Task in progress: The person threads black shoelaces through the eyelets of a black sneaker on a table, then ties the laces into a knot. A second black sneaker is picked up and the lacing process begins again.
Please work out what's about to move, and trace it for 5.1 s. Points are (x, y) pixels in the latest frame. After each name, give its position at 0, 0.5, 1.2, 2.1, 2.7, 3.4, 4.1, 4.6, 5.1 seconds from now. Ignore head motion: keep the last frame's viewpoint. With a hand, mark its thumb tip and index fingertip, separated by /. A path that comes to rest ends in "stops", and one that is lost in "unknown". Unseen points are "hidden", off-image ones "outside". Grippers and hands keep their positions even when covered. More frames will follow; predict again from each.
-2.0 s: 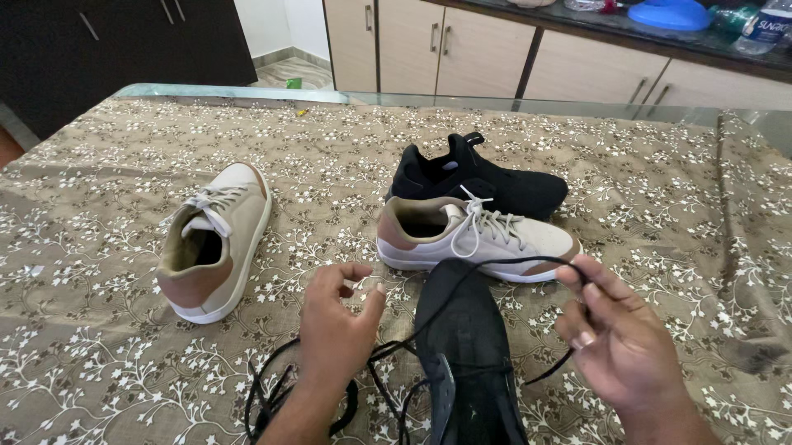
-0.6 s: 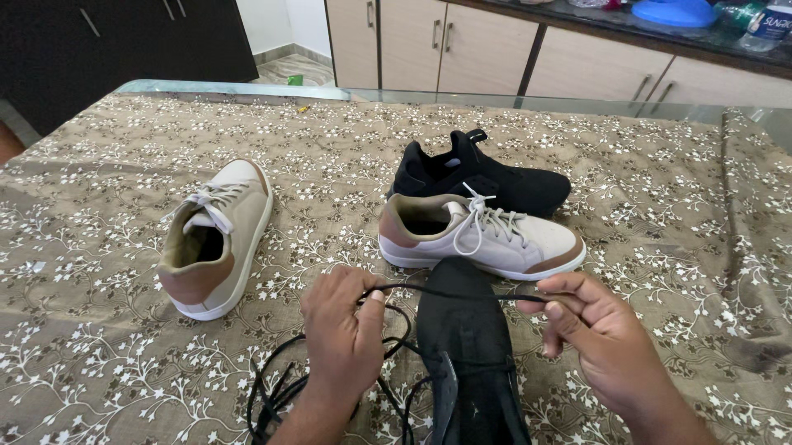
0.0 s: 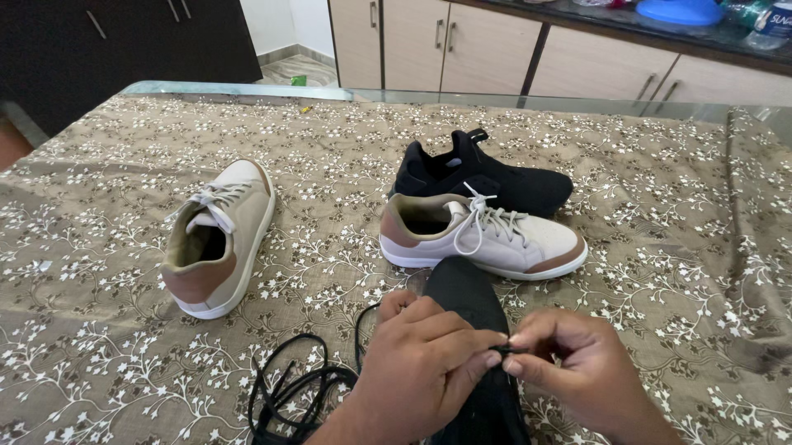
black sneaker: (468, 311) (470, 308) (485, 338) (482, 336) (473, 348) stops
black shoelace: (501, 350) (519, 357) (511, 381) (517, 383) (547, 350) (519, 377) (521, 378) (571, 363) (524, 346)
left hand: (491, 361)/(496, 343) (511, 367)/(501, 358) (493, 389)/(487, 384) (505, 388)/(498, 376) (421, 314)/(442, 322) (415, 308)/(426, 321) (419, 311)/(430, 320) (419, 309)/(431, 318) (428, 326)/(406, 333)
right hand: (513, 364)/(518, 351) (520, 403)/(509, 354) (536, 398)/(520, 359) (526, 393)/(529, 382) (585, 307)/(575, 314) (536, 388)/(539, 390) (542, 370)/(549, 374) (704, 317)/(688, 345) (575, 336)/(562, 307)

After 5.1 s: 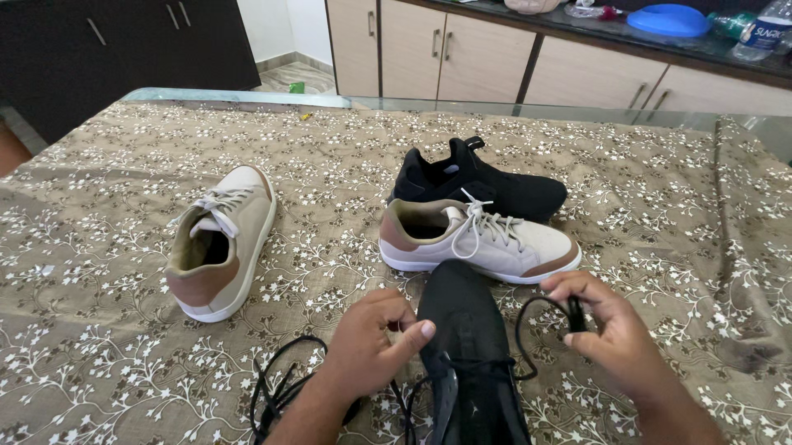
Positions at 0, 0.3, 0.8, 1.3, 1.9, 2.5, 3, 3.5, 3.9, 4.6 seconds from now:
black shoelace: (522, 346) (509, 358) (514, 360) (501, 364) (485, 350) (485, 350) (485, 350) (514, 340) (496, 343) (512, 346)
beige sneaker with brown trim: (478, 245) (478, 245) (478, 245) (478, 245) (478, 245) (477, 230) (478, 221) (475, 232) stops
left hand: (429, 328)/(407, 336) (438, 386)/(415, 381) (423, 380)/(411, 379) (438, 363)/(415, 365) (435, 383)/(412, 340) (442, 397)/(414, 311) (448, 362)/(420, 301) (432, 349)/(421, 317) (432, 350)/(430, 339) (336, 276)/(330, 273)
right hand: (571, 338)/(559, 310) (534, 394)/(529, 360) (540, 384)/(558, 380) (522, 370)/(534, 375) (529, 424)/(502, 333) (513, 357)/(505, 304) (508, 332)/(507, 301) (523, 339)/(518, 327) (520, 346)/(519, 337) (604, 293)/(602, 290)

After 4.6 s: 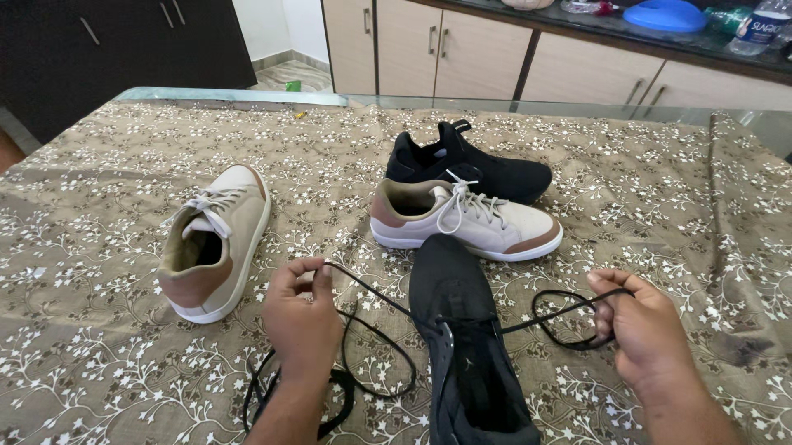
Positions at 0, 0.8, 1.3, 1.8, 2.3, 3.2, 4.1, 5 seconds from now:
black shoelace: (495, 329) (499, 330) (524, 329) (538, 315) (533, 309) (524, 300) stops
left hand: (327, 270)/(321, 267) (304, 270)/(305, 264) (271, 270)/(306, 274) (323, 270)/(326, 278) (374, 284)/(368, 294) (446, 364)/(418, 349) (430, 358)/(414, 358) (424, 356)/(414, 364)
right hand: (596, 282)/(594, 280) (613, 308)/(597, 287) (592, 321)/(609, 314) (648, 298)/(655, 265) (641, 289)/(636, 281) (594, 287)/(598, 305) (484, 359)/(477, 340) (477, 357)/(473, 340)

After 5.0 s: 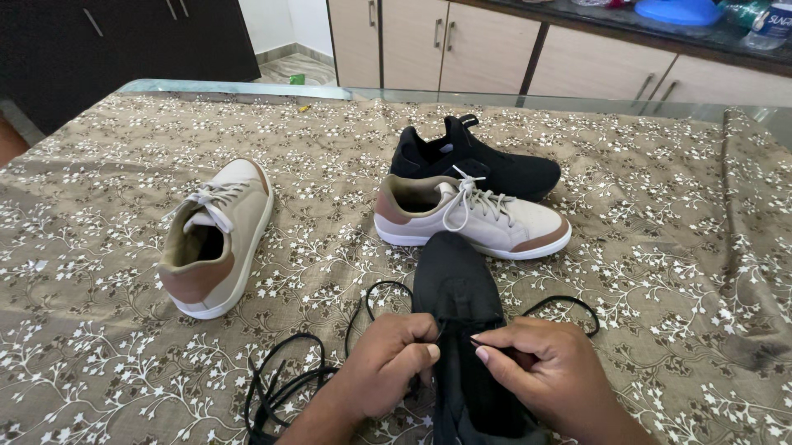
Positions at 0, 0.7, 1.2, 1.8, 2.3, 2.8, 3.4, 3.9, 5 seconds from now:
black sneaker: (463, 337) (470, 336) (473, 335) (484, 338) (486, 336) (490, 331) (486, 333) (501, 341) (500, 336)
black shoelace: (544, 303) (505, 317) (528, 307) (524, 309) (525, 308) (529, 308) (532, 313) (547, 356) (545, 350)
left hand: (430, 352)/(420, 361) (435, 351)/(424, 358) (449, 353)/(443, 323) (491, 425)/(481, 394) (491, 394)/(484, 396) (475, 388)/(491, 375) (460, 378)/(473, 344) (449, 366)/(472, 340) (454, 361)/(472, 328)
right hand: (485, 355)/(480, 337) (500, 327)/(504, 311) (522, 367)/(518, 370) (521, 347)/(514, 356) (523, 346)/(514, 358) (520, 354)/(521, 354) (511, 364)/(507, 355) (537, 364)/(531, 358) (554, 382)/(528, 355)

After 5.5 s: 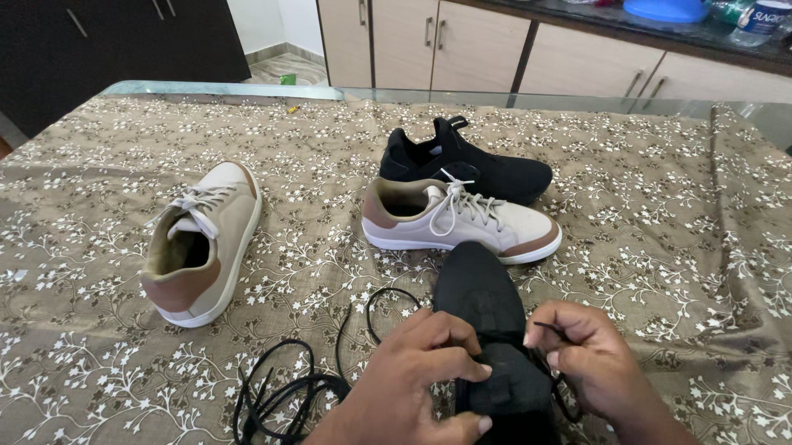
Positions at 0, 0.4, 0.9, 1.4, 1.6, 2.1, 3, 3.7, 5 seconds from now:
black sneaker: (495, 344) (493, 343) (492, 340) (493, 343) (491, 342) (483, 342) (480, 335) (482, 336) (489, 346)
black shoelace: (553, 336) (540, 340) (526, 356) (517, 334) (509, 333) (493, 348) (476, 360) (475, 361) (521, 341)
left hand: (476, 428)/(473, 384) (487, 427)/(481, 378) (488, 425)/(481, 378) (482, 398)/(466, 343) (477, 398)/(464, 336) (442, 374)/(448, 327) (460, 381)/(455, 339) (461, 374)/(456, 353) (378, 285)/(382, 297)
right hand: (559, 361)/(538, 343) (533, 369)/(525, 342) (527, 404)/(504, 352) (534, 326)/(532, 316) (519, 344)/(513, 330) (495, 365)/(496, 339) (485, 368)/(488, 356) (488, 376)/(492, 363) (567, 287)/(571, 281)

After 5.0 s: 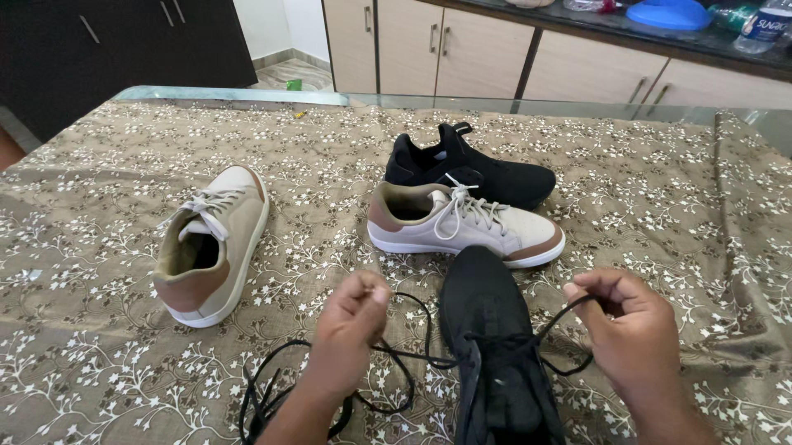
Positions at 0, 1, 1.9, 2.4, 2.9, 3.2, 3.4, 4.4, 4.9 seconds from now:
black sneaker: (495, 346) (495, 346) (495, 349) (497, 349) (498, 348) (496, 349) (496, 349) (480, 343) (468, 345)
black shoelace: (526, 342) (494, 348) (436, 368) (452, 372) (439, 364) (441, 364) (437, 362) (426, 352) (412, 337)
left hand: (386, 285)/(389, 296) (413, 324)/(387, 329) (374, 290)/(384, 312) (388, 389)/(423, 425) (398, 379)/(416, 365) (400, 383)/(415, 371) (402, 381)/(406, 370) (374, 327)/(387, 338) (364, 320)/(378, 327)
right hand: (572, 289)/(577, 284) (558, 293)/(555, 300) (540, 359)/(534, 344) (536, 356)/(529, 342) (538, 355)/(532, 342) (541, 329)/(537, 319) (546, 317)/(540, 310) (540, 348)/(557, 335) (506, 345)/(523, 341)

